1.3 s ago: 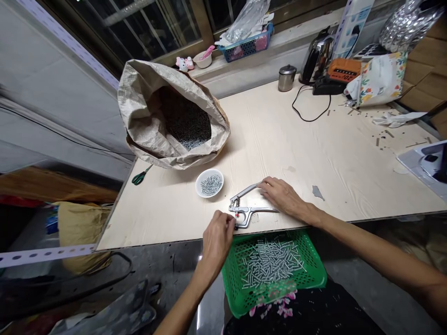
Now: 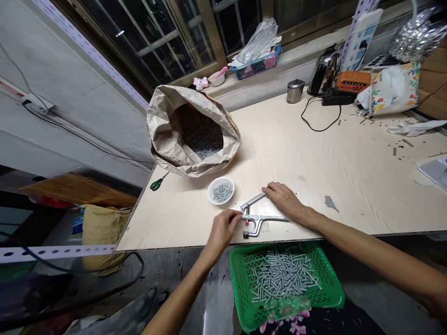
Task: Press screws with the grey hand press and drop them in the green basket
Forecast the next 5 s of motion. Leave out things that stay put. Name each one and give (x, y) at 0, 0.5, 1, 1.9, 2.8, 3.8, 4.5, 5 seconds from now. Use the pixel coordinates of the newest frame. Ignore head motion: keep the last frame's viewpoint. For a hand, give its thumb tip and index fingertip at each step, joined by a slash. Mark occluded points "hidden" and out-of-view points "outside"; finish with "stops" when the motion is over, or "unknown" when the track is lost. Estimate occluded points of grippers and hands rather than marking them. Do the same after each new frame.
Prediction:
left hand: (241, 215)/(243, 216) (260, 238)/(266, 237) (248, 223)/(247, 226) (248, 228)/(246, 231) (249, 230)/(244, 239) (267, 221)/(268, 202) (253, 214)/(251, 208) (240, 226)/(239, 231)
right hand: (270, 193)/(264, 192) (262, 188)/(263, 191) (267, 217)/(269, 217) (270, 218)/(272, 223) (272, 228)/(261, 196) (275, 223)/(269, 202) (274, 216)/(273, 203) (268, 192)/(264, 195)

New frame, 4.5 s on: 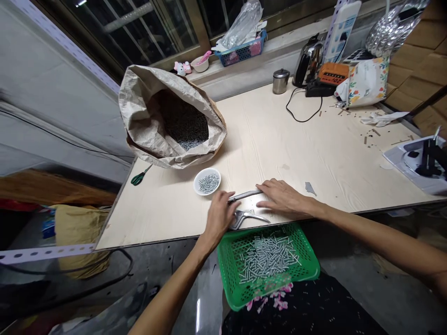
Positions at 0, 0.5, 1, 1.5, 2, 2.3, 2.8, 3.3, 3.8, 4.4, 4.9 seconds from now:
grey metal hand press: (242, 212) (235, 208) (232, 205) (232, 205) (231, 206) (230, 208) (231, 215) (230, 213) stops
left hand: (238, 203)/(236, 197) (226, 216)/(225, 221) (229, 215)/(230, 214) (201, 182)/(202, 185) (218, 205)/(220, 209) (220, 212)/(219, 216) (224, 222)/(219, 229) (226, 223)/(217, 228) (229, 222)/(218, 230) (230, 222)/(222, 228) (231, 222)/(223, 228)
right hand: (258, 204)/(257, 192) (253, 182)/(250, 185) (252, 180)/(249, 184) (252, 180)/(248, 183) (250, 179)/(247, 181) (250, 179)/(246, 182) (248, 184)/(246, 188) (241, 182)/(241, 186) (235, 180)/(236, 183) (249, 212)/(236, 188) (248, 212)/(239, 192)

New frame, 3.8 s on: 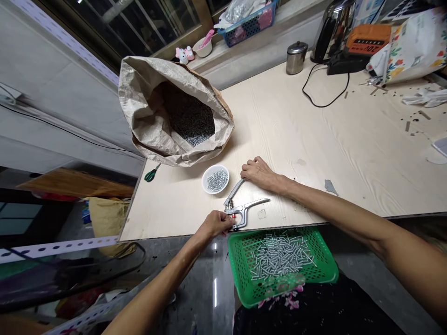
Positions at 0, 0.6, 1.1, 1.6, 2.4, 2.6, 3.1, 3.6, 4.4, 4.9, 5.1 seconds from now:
grey metal hand press: (241, 208) (243, 210) (243, 211) (244, 210) (245, 211) (244, 211) (258, 205) (257, 202) (241, 208) (241, 205) (250, 194)
left hand: (239, 222)/(228, 229) (240, 221)/(232, 227) (241, 221)/(233, 227) (242, 221)/(234, 226) (242, 221)/(236, 224) (241, 220)/(237, 226) (260, 211)/(260, 191) (259, 205)/(257, 200) (229, 211)/(231, 211) (227, 213)/(227, 214) (219, 215)/(221, 216)
right hand: (244, 177)/(245, 180) (260, 212)/(245, 186) (259, 212)/(249, 191) (253, 179)/(253, 184) (263, 214)/(250, 188) (262, 212)/(251, 192) (268, 213)/(263, 195) (263, 204)/(263, 198) (261, 175)/(260, 180) (261, 171)/(261, 176) (266, 164)/(266, 168)

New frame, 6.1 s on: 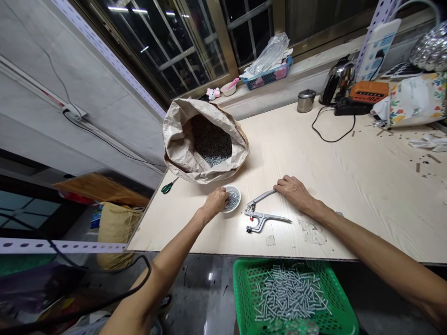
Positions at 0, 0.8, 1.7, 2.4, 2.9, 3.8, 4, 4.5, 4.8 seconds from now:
grey metal hand press: (260, 216) (260, 216) (261, 216) (258, 219) (258, 219) (260, 226) (261, 228) (263, 230) (263, 231)
left hand: (226, 199)/(227, 202) (246, 219)/(247, 220) (241, 228)/(246, 231) (252, 225)/(250, 227) (256, 228)/(251, 230) (257, 237)/(253, 242) (259, 239)/(254, 245) (263, 242)/(255, 247) (264, 242)/(255, 248)
right hand: (279, 188)/(278, 191) (280, 188)/(278, 191) (275, 218)/(277, 219) (276, 217)/(277, 224) (276, 217)/(276, 224) (273, 233)/(266, 210) (277, 236)/(266, 204) (279, 240)/(264, 205) (277, 242)/(264, 209)

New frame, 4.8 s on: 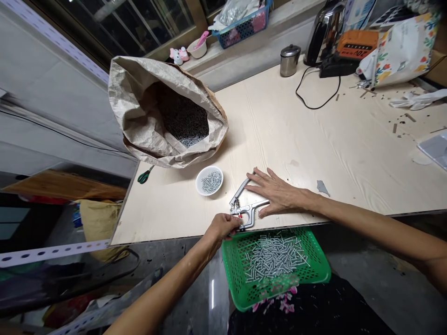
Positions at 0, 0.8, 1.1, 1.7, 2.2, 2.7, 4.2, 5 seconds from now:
grey metal hand press: (247, 209) (246, 209) (246, 208) (256, 200) (247, 207) (242, 206) (237, 205) (238, 204)
left hand: (247, 220)/(240, 227) (248, 219)/(240, 227) (244, 219)/(239, 226) (260, 203)/(258, 194) (243, 202)/(240, 195) (237, 219)/(234, 226) (203, 182)/(207, 186) (228, 211)/(224, 212)
right hand: (260, 218)/(246, 188) (263, 206)/(250, 182) (261, 204)/(258, 191) (265, 200)/(264, 195) (264, 209)/(255, 193) (255, 201)/(256, 201) stops

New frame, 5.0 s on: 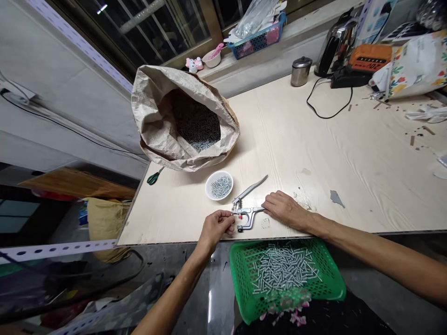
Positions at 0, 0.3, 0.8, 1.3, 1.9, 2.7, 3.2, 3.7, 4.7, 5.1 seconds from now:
grey metal hand press: (248, 210) (246, 214) (247, 214) (248, 218) (250, 218) (250, 218) (262, 212) (254, 215) (246, 214) (245, 213)
left hand: (238, 217)/(234, 217) (241, 219)/(238, 224) (242, 222)/(238, 228) (246, 229)/(234, 237) (247, 229)/(236, 237) (245, 228)/(237, 237) (269, 215)/(267, 199) (257, 210)/(254, 199) (243, 235)/(241, 237) (220, 186)/(218, 190)
right hand: (264, 207)/(267, 210) (265, 208)/(269, 214) (266, 207)/(269, 214) (266, 209)/(270, 216) (267, 222)/(258, 192) (272, 217)/(261, 199) (272, 216)/(269, 201) (271, 216)/(264, 197) (264, 207)/(264, 211) (262, 207)/(263, 210)

